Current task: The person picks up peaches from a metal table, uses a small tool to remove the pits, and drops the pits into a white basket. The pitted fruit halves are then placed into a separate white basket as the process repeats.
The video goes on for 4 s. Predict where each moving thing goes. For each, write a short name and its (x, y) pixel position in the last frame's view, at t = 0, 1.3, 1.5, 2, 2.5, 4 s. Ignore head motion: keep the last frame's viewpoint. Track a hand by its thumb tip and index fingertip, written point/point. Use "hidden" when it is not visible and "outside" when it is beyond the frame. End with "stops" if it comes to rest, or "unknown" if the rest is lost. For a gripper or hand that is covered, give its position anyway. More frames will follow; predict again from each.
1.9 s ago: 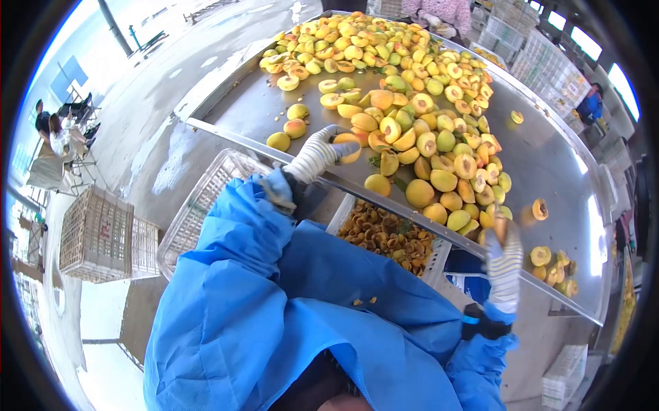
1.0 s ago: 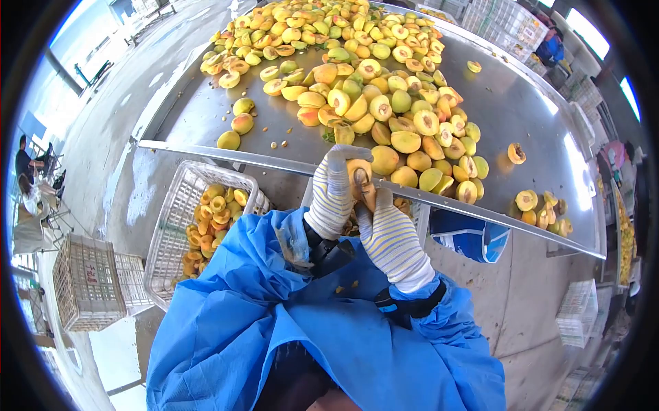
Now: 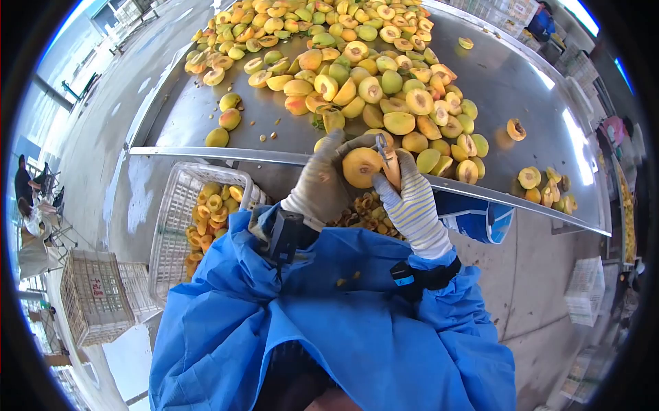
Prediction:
wooden-handled pitting tool: (389, 162) (357, 183) (356, 186) (345, 189) (351, 191) (393, 217)
yellow peach half: (361, 166) (349, 166) (349, 170) (344, 170) (342, 173) hidden
left hand: (341, 134)/(369, 136) (335, 140)/(355, 149) (340, 139)/(356, 149) (338, 140)/(348, 146) (345, 140)/(358, 150) (223, 146)/(210, 134)
right hand: (378, 176)/(391, 159) (353, 202)/(363, 167) (354, 203)/(363, 174) (336, 200)/(345, 182) (348, 200)/(344, 215) (401, 234)/(392, 198)

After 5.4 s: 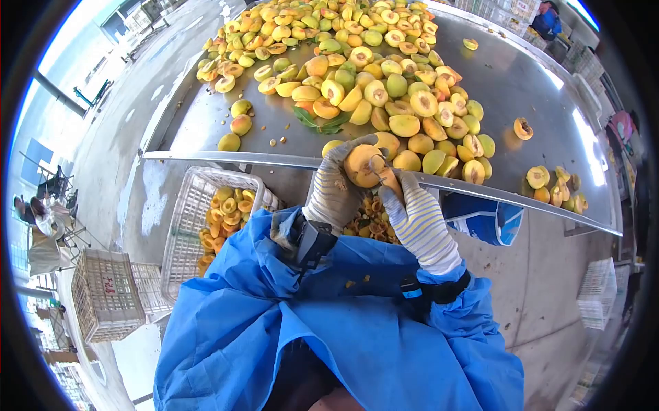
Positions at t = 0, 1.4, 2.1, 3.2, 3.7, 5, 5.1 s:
wooden-handled pitting tool: (387, 178) (373, 192) (372, 195) (400, 217) (400, 210) (376, 194) (379, 199)
yellow peach half: (364, 165) (369, 175) (380, 172) hidden hidden hidden hidden
yellow peach half: (333, 149) (333, 149) (333, 149) (333, 149) (344, 154) (369, 172) (371, 178)
left hand: (342, 141)/(372, 139) (361, 140)/(381, 156) (369, 149)/(385, 151) (232, 160)/(222, 146) (351, 147)/(336, 133) (356, 150)/(377, 155) (364, 156)/(379, 163)
right hand: (382, 192)/(395, 178) (378, 196)/(369, 216) (388, 188)/(368, 214) (405, 232)/(399, 198) (403, 228)/(401, 197) (373, 218)/(372, 198) (374, 219)/(370, 202)

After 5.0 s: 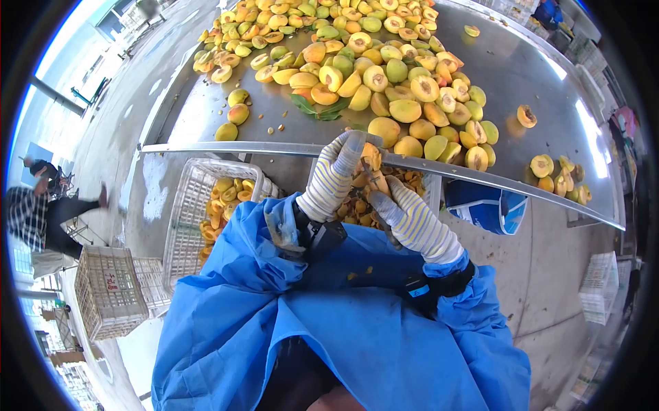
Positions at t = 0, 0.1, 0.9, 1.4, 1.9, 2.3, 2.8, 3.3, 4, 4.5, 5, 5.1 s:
wooden-handled pitting tool: (377, 181) (379, 186) (364, 204) (419, 185) (445, 151) (442, 150) (447, 146) (433, 149) (394, 168) (382, 182) (376, 186) (379, 188)
large yellow peach half: (383, 132) (383, 132) (383, 132) (383, 132) (383, 132) (383, 132) (396, 134) (401, 159) (373, 153) (371, 155) (374, 158) (376, 163)
left hand: (354, 134)/(377, 141) (363, 141)/(379, 149) (357, 125)/(380, 138) (221, 141)/(213, 138) (331, 118)/(329, 109) (384, 117)/(369, 103) (402, 146)/(404, 113) (382, 135)/(401, 147) (376, 150)/(375, 128) (352, 131)/(374, 129) (358, 130)/(379, 136) (365, 130)/(388, 142)
right hand: (373, 205)/(372, 185) (374, 207)/(370, 189) (384, 194)/(368, 222) (416, 200)/(424, 183) (435, 165)/(442, 163) (430, 163)/(436, 168) (438, 156)/(437, 158) (411, 160)/(418, 149) (390, 183)/(407, 173) (391, 174)/(380, 208) (389, 179)/(377, 211) (390, 182)/(381, 212)

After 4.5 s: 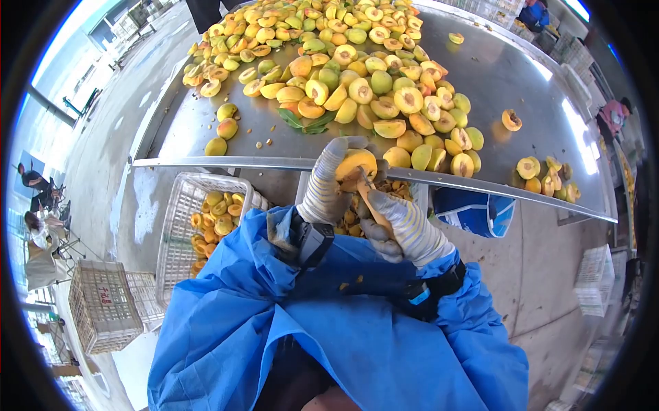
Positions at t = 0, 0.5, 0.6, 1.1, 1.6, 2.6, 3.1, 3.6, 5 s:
wooden-handled pitting tool: (368, 193) (362, 197) (365, 199) (360, 193) (347, 214) (391, 175) (386, 174) (373, 177) (358, 195)
large yellow peach half: (356, 167) (360, 171) (362, 176) (357, 173) (367, 182) hidden hidden hidden hidden
orange-yellow peach half: (311, 108) (311, 108) (311, 108) (311, 108) (311, 108) (314, 108) (298, 118) (352, 164) (348, 174)
left hand: (338, 145)/(359, 142) (343, 144)/(364, 148) (350, 143)/(373, 154) (347, 135)/(367, 145) (362, 141)/(378, 151) (317, 104)/(299, 97) (303, 115)/(289, 106) (327, 132)/(358, 139) (330, 132)/(362, 147)
right hand: (376, 185)/(366, 218) (374, 191)/(363, 221) (375, 193)/(368, 222) (363, 199)/(355, 221) (359, 208)/(345, 237) (391, 190)/(382, 188) (383, 189)/(379, 187) (369, 192)/(381, 180) (367, 190)/(355, 216)

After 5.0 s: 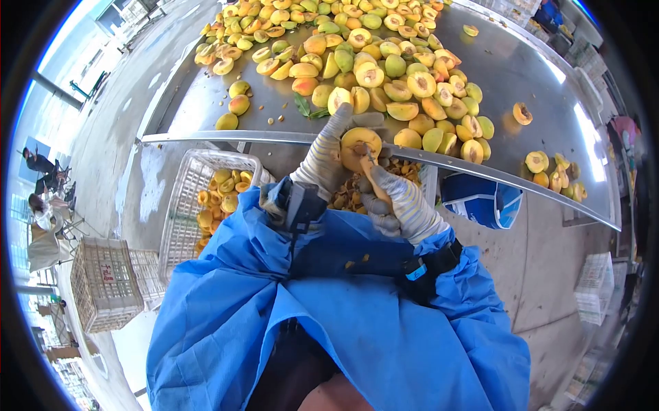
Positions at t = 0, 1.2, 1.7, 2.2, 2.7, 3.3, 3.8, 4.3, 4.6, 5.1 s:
wooden-handled pitting tool: (370, 169) (409, 178) (402, 164) (407, 145) (378, 155) (369, 172) (373, 157) (377, 167) (376, 169) (371, 169)
orange-yellow peach half: (360, 148) (320, 149) hidden hidden hidden hidden hidden hidden hidden hidden
pale yellow peach half: (340, 101) (340, 101) (340, 101) (351, 105) (359, 139) (357, 157) (368, 136) (373, 151) stops
left hand: (345, 106)/(375, 123) (317, 117)/(330, 125) (325, 103)/(315, 73) (358, 99)/(355, 91) (333, 105)/(360, 115) (341, 109)/(368, 142) (352, 121)/(370, 121) (366, 123)/(378, 133) (364, 118)/(379, 131) (351, 115)/(370, 131)
right hand: (379, 163)/(366, 190) (405, 189)/(418, 177) (396, 177)/(410, 171) (399, 160)/(397, 158) (374, 169)/(384, 154) (367, 185)/(377, 176) (370, 170)/(358, 175) (375, 173)/(375, 198) (374, 176)/(372, 198) (368, 180)/(359, 191)

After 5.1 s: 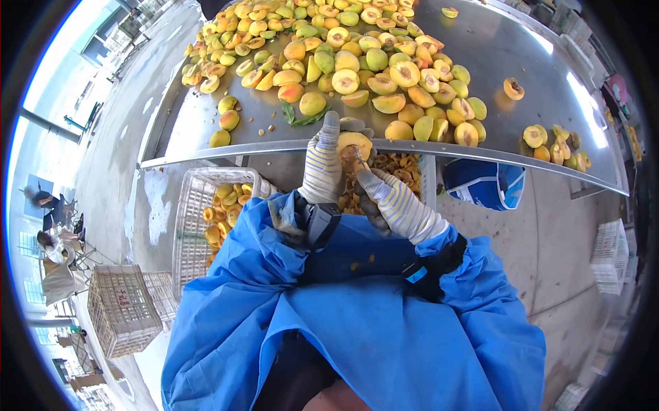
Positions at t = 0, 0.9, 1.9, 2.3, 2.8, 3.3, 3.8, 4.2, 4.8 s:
wooden-handled pitting tool: (361, 166) (391, 180) (393, 146) (375, 149) (364, 162) (368, 156) (369, 166) (361, 171) (403, 182)
pale yellow peach half: (354, 148) (310, 148) hidden hidden hidden hidden hidden hidden hidden
yellow peach half: (312, 104) (312, 104) (327, 101) (352, 137) (349, 148) (354, 140) (360, 151) (357, 143) hidden
left hand: (332, 116)/(356, 128) (309, 129)/(315, 134) (310, 87)/(330, 87) (325, 109)/(357, 115) (330, 113)/(358, 129) (337, 120)/(361, 119) (342, 117)/(368, 132) (327, 108)/(367, 124) (210, 166)/(198, 157)
right hand: (359, 178)/(353, 191) (386, 191)/(396, 184) (390, 160)/(390, 152) (371, 165)/(384, 150) (368, 177)/(378, 161) (364, 175)/(367, 153) (369, 179)/(363, 179) (378, 162)/(365, 191) (409, 195)/(402, 167)

